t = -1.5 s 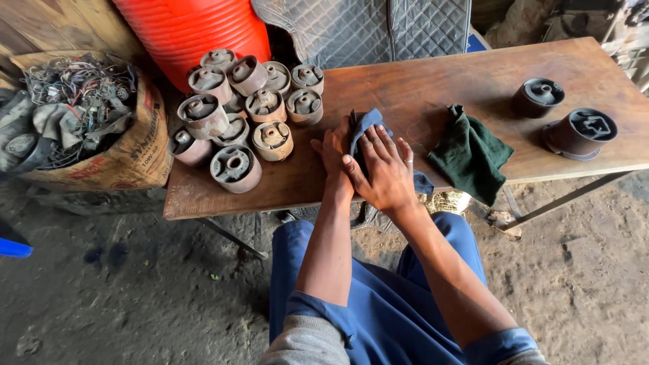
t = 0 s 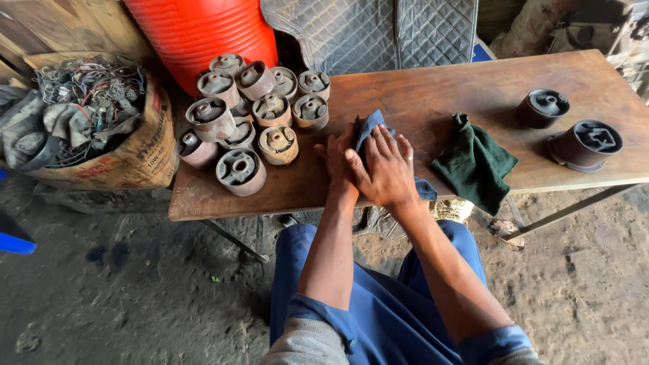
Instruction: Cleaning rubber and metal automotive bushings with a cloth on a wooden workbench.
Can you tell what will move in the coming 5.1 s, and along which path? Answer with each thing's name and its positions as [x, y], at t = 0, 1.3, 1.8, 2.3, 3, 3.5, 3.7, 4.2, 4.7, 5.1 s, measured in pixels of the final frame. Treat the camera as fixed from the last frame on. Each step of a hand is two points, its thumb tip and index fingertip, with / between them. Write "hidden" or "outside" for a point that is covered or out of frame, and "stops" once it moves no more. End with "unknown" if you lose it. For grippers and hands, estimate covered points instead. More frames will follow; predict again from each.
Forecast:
blue cloth: [371, 130] [407, 159] [380, 150] [374, 118] [381, 169] [371, 118] [371, 119] [376, 167] [371, 120] [371, 120]
dark metal and rubber bushing: hidden [369, 128] [365, 126] [354, 132] stops
left hand: [357, 143]/[357, 132] [403, 136]/[354, 127] [385, 123]/[357, 103] [353, 141]/[357, 114] [353, 145]/[357, 118] [348, 114]/[355, 131] [355, 114]/[361, 124] [345, 139]/[347, 132] [350, 141]/[354, 120] [346, 123]/[350, 127]
right hand: [346, 155]/[365, 137] [430, 140]/[421, 132] [375, 145]/[382, 121] [363, 144]/[366, 123] [351, 149]/[362, 120] [348, 158]/[363, 132] [342, 158]/[364, 128] [336, 130]/[359, 122] [342, 174]/[364, 129] [343, 167]/[365, 127]

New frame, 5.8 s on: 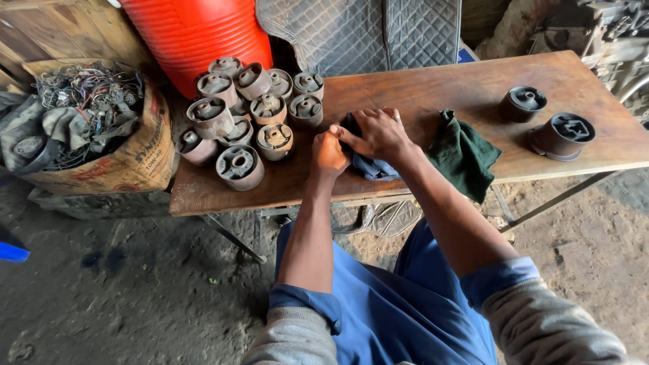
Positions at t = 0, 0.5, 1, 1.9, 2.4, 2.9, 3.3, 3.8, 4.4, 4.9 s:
blue cloth: [373, 164] [371, 124] [400, 157] [411, 166] [403, 167] [392, 174] [399, 168] [394, 163] [396, 144] [396, 154]
dark metal and rubber bushing: [349, 132] [352, 134] [359, 129] [423, 100] [527, 112] [517, 129] [517, 114] [525, 115] stops
dusty metal and rubber bushing: [305, 111] [305, 111] [305, 111] [305, 111] [305, 111] [305, 111] [305, 111] [305, 111] [332, 114] [351, 107]
left hand: [344, 148]/[340, 146] [354, 141]/[353, 129] [366, 143]/[351, 123] [437, 112]/[414, 92] [528, 134]/[508, 102] [511, 149]/[510, 112] [514, 135]/[508, 106] [511, 111]/[496, 97] [340, 128]/[324, 102] [355, 128]/[344, 87]
right hand: [334, 130]/[354, 119] [376, 153]/[366, 130] [420, 141]/[417, 132] [424, 133]/[430, 124] [445, 144]/[443, 142] [481, 173]/[479, 168] [450, 148]/[449, 142] [429, 146]/[429, 136] [418, 115]/[415, 115] [424, 132]/[422, 127]

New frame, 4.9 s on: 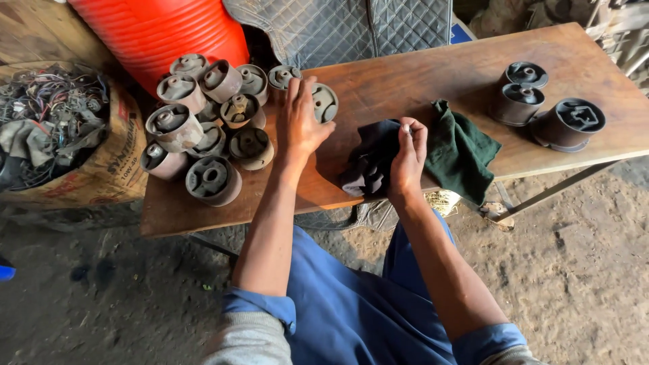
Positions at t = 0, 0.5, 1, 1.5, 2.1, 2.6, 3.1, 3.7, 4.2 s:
blue cloth: [372, 157] [395, 137] [440, 59] [393, 106] stops
dark green cloth: [460, 152] [460, 152] [460, 152] [429, 146] [333, 122] [333, 123] [308, 114] [397, 155] [382, 133]
dusty metal and rubber bushing: [321, 103] [332, 117] [337, 119] [334, 116] hidden hidden hidden [330, 119] [327, 118]
left hand: [330, 125]/[313, 81] [350, 127]/[321, 90] [344, 139]/[337, 99] [354, 132]/[323, 99] [342, 125]/[323, 111] [348, 132]/[327, 112] [344, 129]/[330, 122] [353, 119]/[312, 113] [341, 125]/[314, 114]
right hand: [403, 126]/[401, 121] [429, 101]/[435, 89] [450, 43]/[462, 25] [427, 138]/[443, 141] [338, 122]/[338, 106] [329, 103]/[334, 105] [320, 121]/[314, 109] [422, 109]/[410, 113] [383, 115]/[396, 92]

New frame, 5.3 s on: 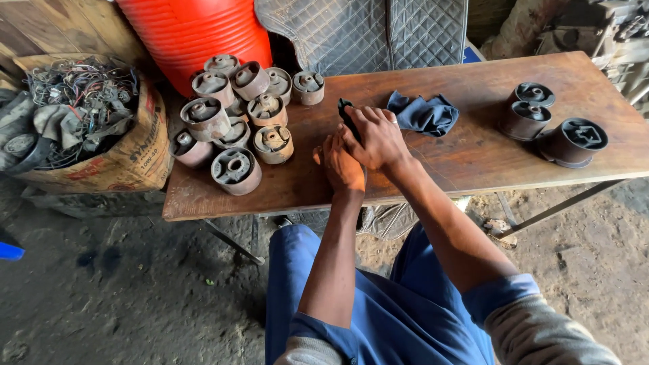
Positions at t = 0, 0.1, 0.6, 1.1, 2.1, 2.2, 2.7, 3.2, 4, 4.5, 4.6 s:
dark green cloth: [348, 116] [346, 116] [343, 116] [366, 140] [368, 143] [371, 136] [357, 139] [390, 162] [384, 158] [356, 135] [351, 139]
dusty metal and rubber bushing: hidden hidden hidden [357, 125] [357, 137] [357, 133] [358, 137] [359, 141] [359, 137] hidden hidden
left hand: [355, 142]/[347, 132] [363, 146]/[347, 130] [358, 147]/[344, 132] [347, 139]/[345, 138] [373, 142]/[353, 129] [370, 142]/[358, 134] [362, 144]/[358, 133] [374, 152]/[348, 129] [370, 144]/[346, 128] [372, 153]/[355, 133] [370, 152]/[356, 134]
right hand: [339, 130]/[346, 109] [338, 126]/[343, 109] [341, 118]/[349, 123] [363, 158]/[355, 140] [368, 152]/[363, 138] [366, 167]/[359, 146] [364, 145]/[355, 124] [357, 116]/[364, 133] [367, 142]/[374, 129] [356, 160]/[357, 130] [356, 166]/[352, 139]

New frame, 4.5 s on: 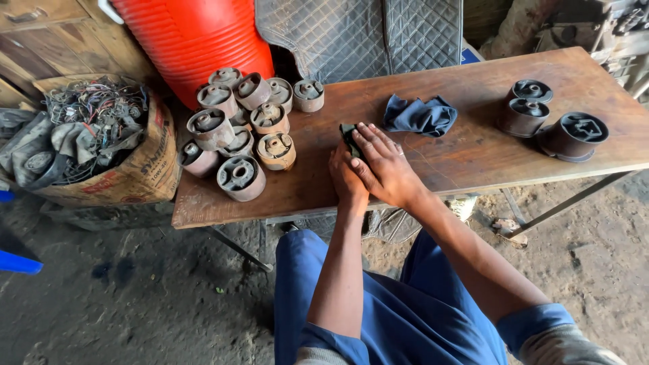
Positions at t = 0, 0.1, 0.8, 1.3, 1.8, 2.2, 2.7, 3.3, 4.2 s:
dark green cloth: [351, 137] [347, 141] [376, 165] [398, 133] [395, 167] [396, 165] [389, 162] [384, 157] [384, 157]
left hand: [370, 155]/[353, 136] [368, 154]/[354, 138] [366, 158]/[347, 136] [374, 155]/[345, 139] [354, 115]/[360, 115] [357, 161]/[351, 122] [372, 163]/[363, 123] [368, 163]/[363, 129] [372, 164]/[362, 130]
right hand: [352, 161]/[352, 133] [353, 166]/[348, 142] [342, 117]/[352, 139] [421, 80]/[416, 97] [388, 135]/[395, 130] [390, 142]/[395, 131] [369, 132]/[368, 121] [368, 132]/[362, 127] [364, 135]/[358, 128]

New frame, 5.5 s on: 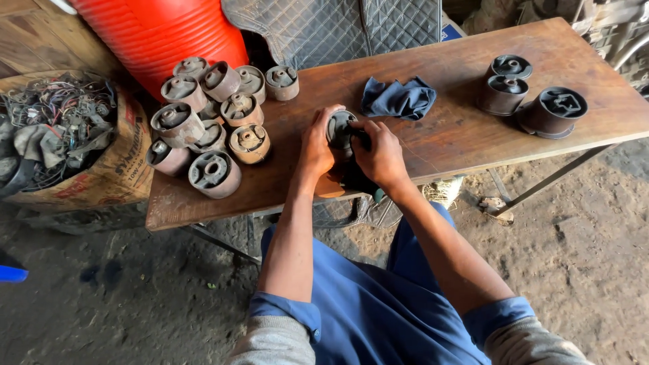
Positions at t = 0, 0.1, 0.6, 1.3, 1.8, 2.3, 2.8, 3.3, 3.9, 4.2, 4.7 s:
dark green cloth: [360, 164] [360, 165] [355, 147] [357, 159] [350, 152] [362, 161] [376, 149] [342, 141] [346, 154] [336, 137] [337, 144]
left hand: [349, 147]/[343, 104] [349, 144]/[341, 104] [339, 150]/[343, 104] [345, 142]/[341, 104] [338, 149]/[342, 103] [339, 146]/[342, 105] [342, 154]/[344, 108] [346, 143]/[342, 103] [343, 143]/[341, 103] [341, 133]/[340, 105] [332, 132]/[335, 109]
right hand: [354, 138]/[352, 125] [356, 143]/[355, 136] [350, 113]/[351, 105] [354, 135]/[354, 129] [355, 129]/[349, 117] [359, 149]/[355, 141] [388, 132]/[384, 117] [339, 126]/[340, 117] [342, 146]/[342, 137] [334, 129]/[336, 121] [329, 130]/[330, 126]

